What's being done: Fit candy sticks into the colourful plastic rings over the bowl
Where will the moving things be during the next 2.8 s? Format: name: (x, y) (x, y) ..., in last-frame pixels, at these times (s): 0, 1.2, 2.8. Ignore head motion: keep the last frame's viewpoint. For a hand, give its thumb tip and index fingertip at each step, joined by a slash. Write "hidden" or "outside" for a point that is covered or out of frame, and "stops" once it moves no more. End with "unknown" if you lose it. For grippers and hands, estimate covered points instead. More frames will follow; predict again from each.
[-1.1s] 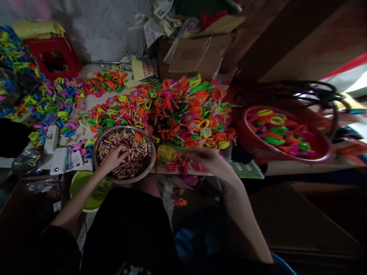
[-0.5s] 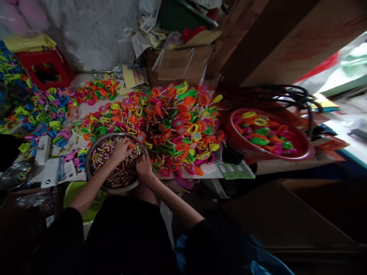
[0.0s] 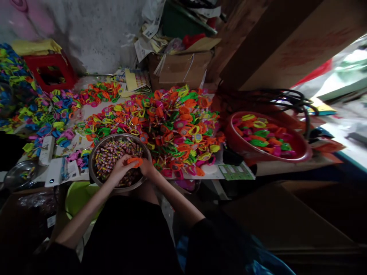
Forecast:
orange plastic ring: (135, 162) (138, 169) (163, 170)
candy stick: hidden (145, 170) (167, 160)
left hand: (136, 161)/(133, 161) (144, 175)/(141, 171) (127, 175)/(126, 175)

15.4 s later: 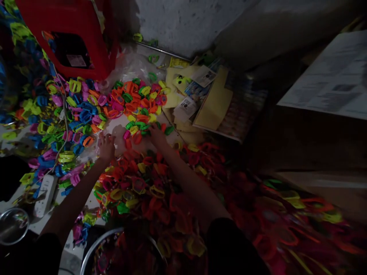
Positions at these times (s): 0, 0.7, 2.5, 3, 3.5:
handful of colourful plastic rings: (139, 128) (139, 128) (139, 128) (145, 123) (140, 121)
left hand: (113, 146)/(116, 138) (130, 137)/(135, 130) (141, 142)/(130, 125) (145, 135)/(132, 119) (136, 123)/(126, 116)
right hand: (148, 136)/(146, 130) (144, 153)/(143, 149) (178, 145)/(176, 142) (152, 119)/(158, 116) (148, 120)/(151, 117)

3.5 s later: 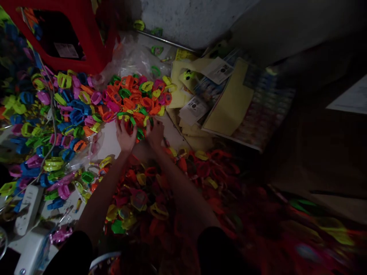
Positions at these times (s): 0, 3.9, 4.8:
handful of colourful plastic rings: (138, 127) (128, 131) (125, 137)
left hand: (135, 125)/(123, 117) (123, 125)/(117, 120) unknown
right hand: (149, 121)/(152, 118) (137, 129)/(142, 125) (129, 139)/(129, 142)

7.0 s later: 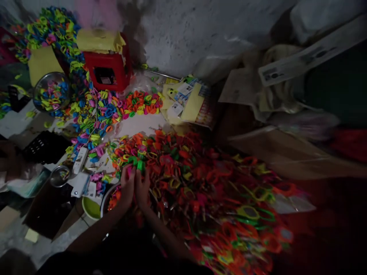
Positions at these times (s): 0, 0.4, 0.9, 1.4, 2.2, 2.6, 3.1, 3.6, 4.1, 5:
handful of colourful plastic rings: (136, 166) (140, 197) (143, 205) (129, 217) stops
left hand: (133, 167)/(133, 165) (141, 203)/(140, 199) (144, 217)/(143, 213) (110, 241)/(112, 234) (115, 241)/(117, 235) (115, 240)/(117, 235) (115, 239)/(117, 235) (115, 239)/(117, 235) (114, 239)/(116, 235) (122, 264)/(121, 248)
right hand: (138, 169)/(138, 166) (144, 205)/(144, 196) (148, 212)/(148, 203) (135, 235)/(131, 231) (131, 231)/(128, 225) unknown

